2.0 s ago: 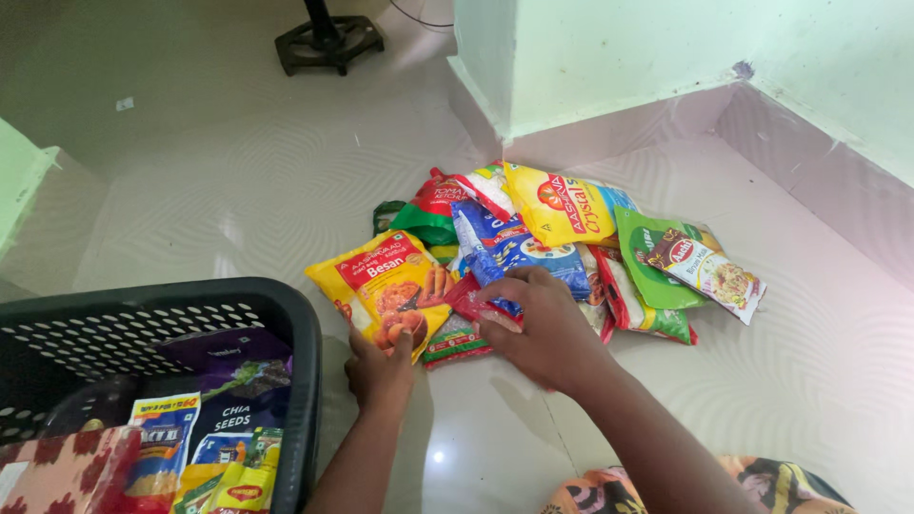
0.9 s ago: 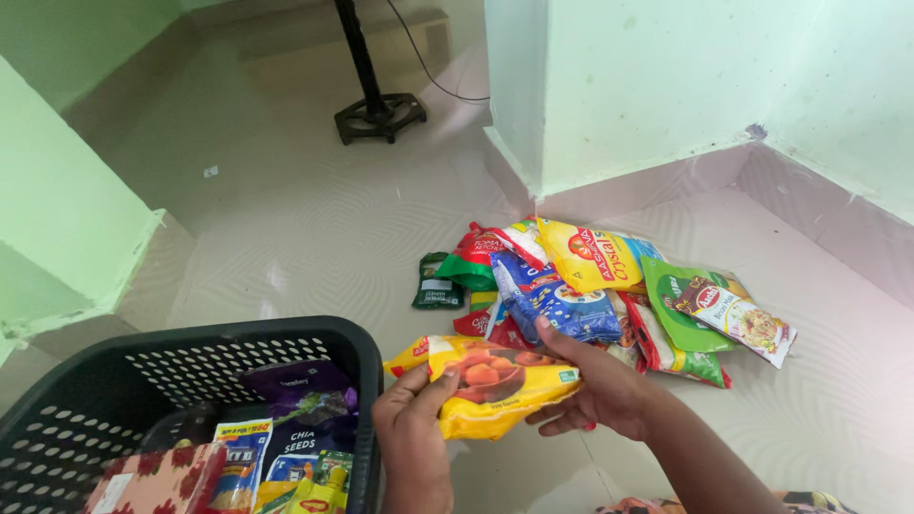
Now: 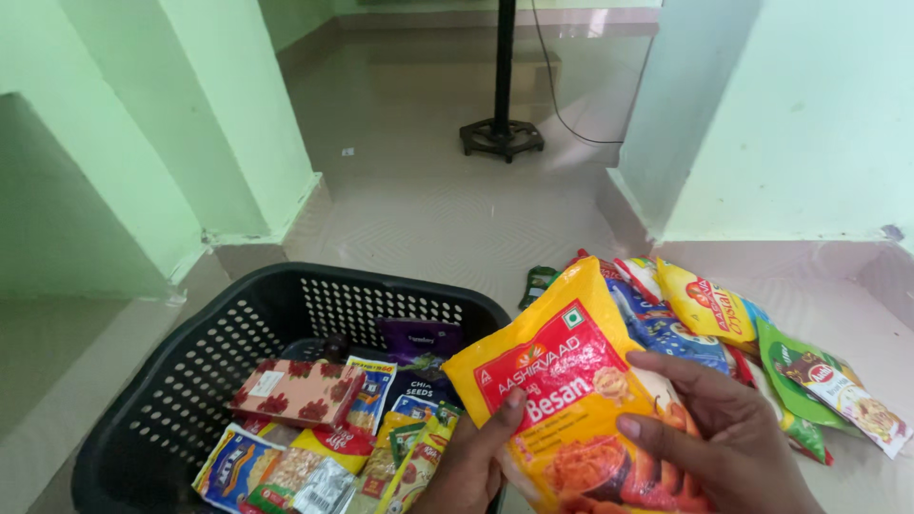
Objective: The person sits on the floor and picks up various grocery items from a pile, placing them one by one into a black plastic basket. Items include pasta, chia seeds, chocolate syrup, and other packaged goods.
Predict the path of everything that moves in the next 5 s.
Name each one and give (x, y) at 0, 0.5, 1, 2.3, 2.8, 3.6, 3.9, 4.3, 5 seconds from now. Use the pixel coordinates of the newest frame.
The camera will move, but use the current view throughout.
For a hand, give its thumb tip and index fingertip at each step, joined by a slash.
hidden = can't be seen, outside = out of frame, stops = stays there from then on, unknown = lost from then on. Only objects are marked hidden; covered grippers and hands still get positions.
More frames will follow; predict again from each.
yellow besan flour packet: (578, 407) (442, 416) (329, 329) (311, 346) (310, 324) (309, 336) (316, 342) (328, 339) (302, 356)
left hand: (515, 389)/(532, 367) (371, 368)/(381, 348) (258, 349)/(240, 336) (238, 365)/(230, 361) (163, 330)/(148, 337) (167, 345)/(156, 347) (186, 343)/(172, 338) (243, 345)/(237, 335) (371, 395)/(374, 380)
right hand: (629, 422)/(624, 352) (431, 394)/(440, 373) (302, 338)/(306, 335) (357, 317)/(354, 310) (363, 280)/(371, 279) (358, 309)/(363, 301) (360, 309)/(361, 304) (365, 326)/(363, 310) (587, 372)/(582, 347)

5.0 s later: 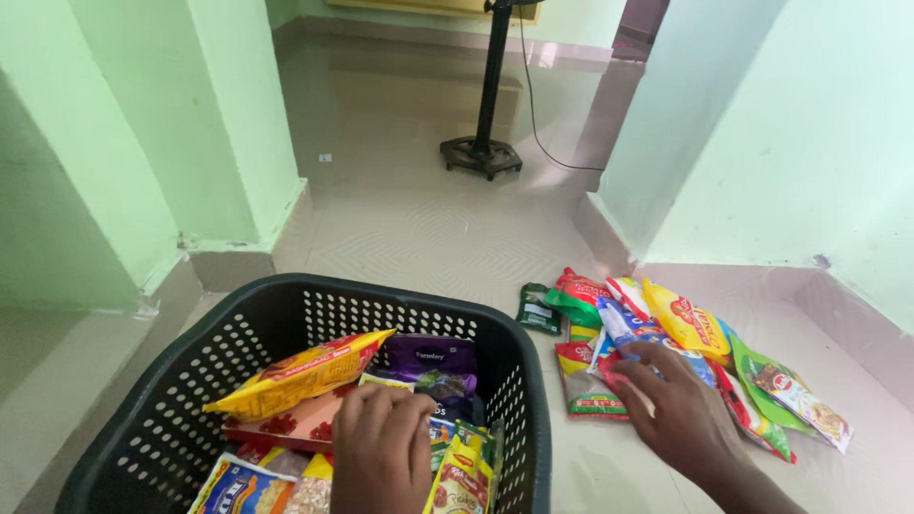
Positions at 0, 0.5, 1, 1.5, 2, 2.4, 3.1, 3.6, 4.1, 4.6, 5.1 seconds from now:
blue Quaker oats packet: (650, 344) (650, 344) (650, 344) (649, 352) (639, 398) (612, 437) (627, 464) (673, 416) (468, 400) (460, 422) (460, 414)
left hand: (424, 422)/(427, 405) (635, 426)/(643, 411) (671, 419)/(670, 402) (644, 438)/(643, 409) (608, 485)/(602, 447) (578, 481)/(552, 445) (619, 470)/(601, 457) (620, 416)/(603, 380) (423, 394)/(423, 357) (449, 448)/(445, 396) (462, 450)/(469, 409)
right hand: (623, 391)/(616, 366) (712, 404)/(715, 379) (663, 405)/(679, 350) (676, 405)/(670, 376) (639, 449)/(641, 441) (669, 428)/(687, 428) (653, 444)/(681, 455) (714, 362)/(693, 373) (527, 440)/(528, 361) (489, 494)/(503, 450) (500, 484)/(500, 458)

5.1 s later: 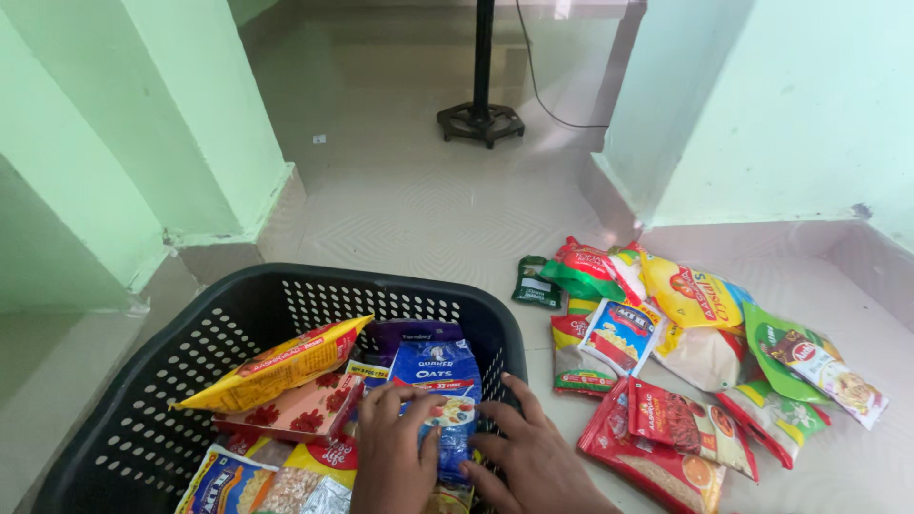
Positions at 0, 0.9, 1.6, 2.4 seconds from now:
blue Quaker oats packet: (436, 400) (464, 408) stops
red Aashirvaad vermicelli packet: (691, 427) (706, 427) (667, 458) (678, 444)
red and clear grain packet: (650, 458) (650, 458) (607, 464) (577, 463)
left hand: (435, 437)/(441, 395) (659, 485)/(669, 458) (643, 473)/(584, 429) (595, 497)/(567, 444)
right hand: (469, 474)/(474, 445) (741, 442)/(730, 398) (680, 484)/(667, 434) (654, 463)/(672, 472)

